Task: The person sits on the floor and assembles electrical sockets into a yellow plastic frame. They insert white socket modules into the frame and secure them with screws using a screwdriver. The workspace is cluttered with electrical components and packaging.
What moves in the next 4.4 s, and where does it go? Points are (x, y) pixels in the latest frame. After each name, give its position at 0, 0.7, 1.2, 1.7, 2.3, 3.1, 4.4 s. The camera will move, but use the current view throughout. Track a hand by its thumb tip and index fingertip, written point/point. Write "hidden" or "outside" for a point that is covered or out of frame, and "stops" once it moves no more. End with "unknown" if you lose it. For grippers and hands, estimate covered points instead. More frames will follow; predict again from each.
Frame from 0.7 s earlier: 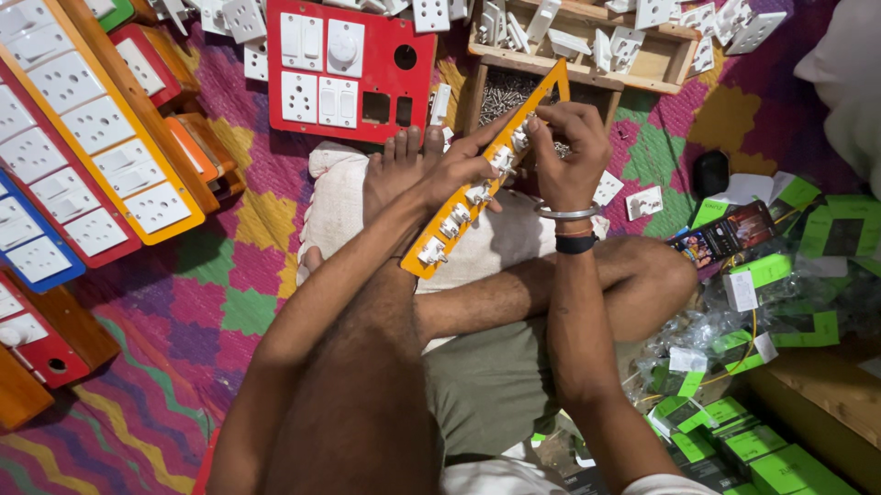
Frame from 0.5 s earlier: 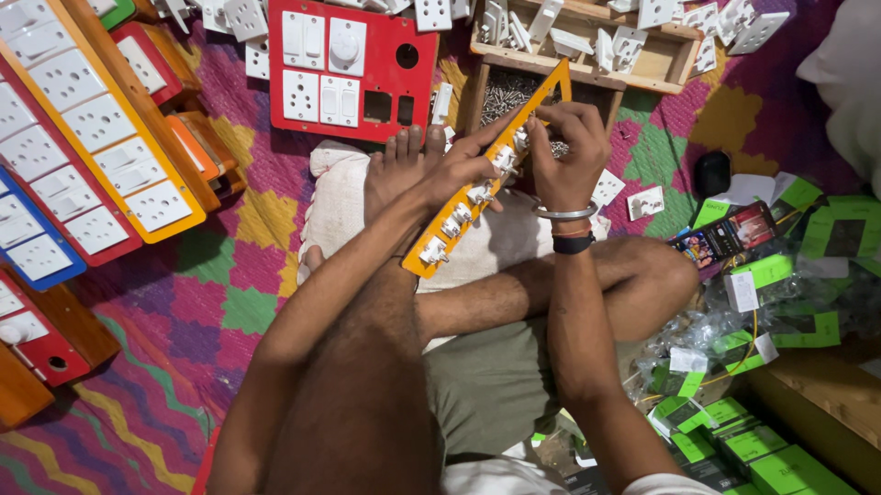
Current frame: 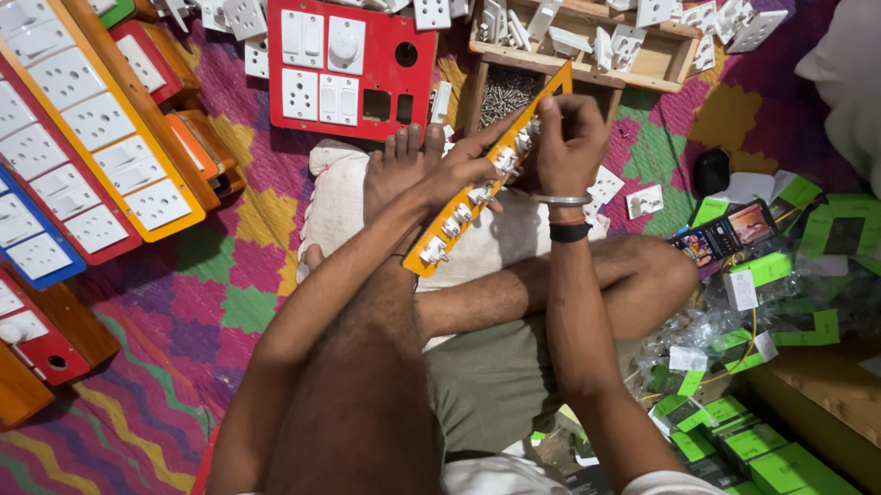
yellow plastic frame with white socket modules: (490, 173) (492, 176) (482, 166) (477, 155) (481, 158) (486, 166) (485, 165)
left hand: (495, 176)/(519, 108) (495, 179)/(522, 115) (484, 160)/(502, 108) (478, 144)/(488, 109) (487, 150)/(493, 118) (498, 159)/(502, 122) (494, 159)/(499, 125)
right hand: (549, 102)/(553, 108) (549, 109)/(568, 120) (582, 102)/(589, 109) (554, 148)/(546, 138) (558, 131)/(562, 124) (521, 133)/(523, 123) (516, 132)/(521, 122)

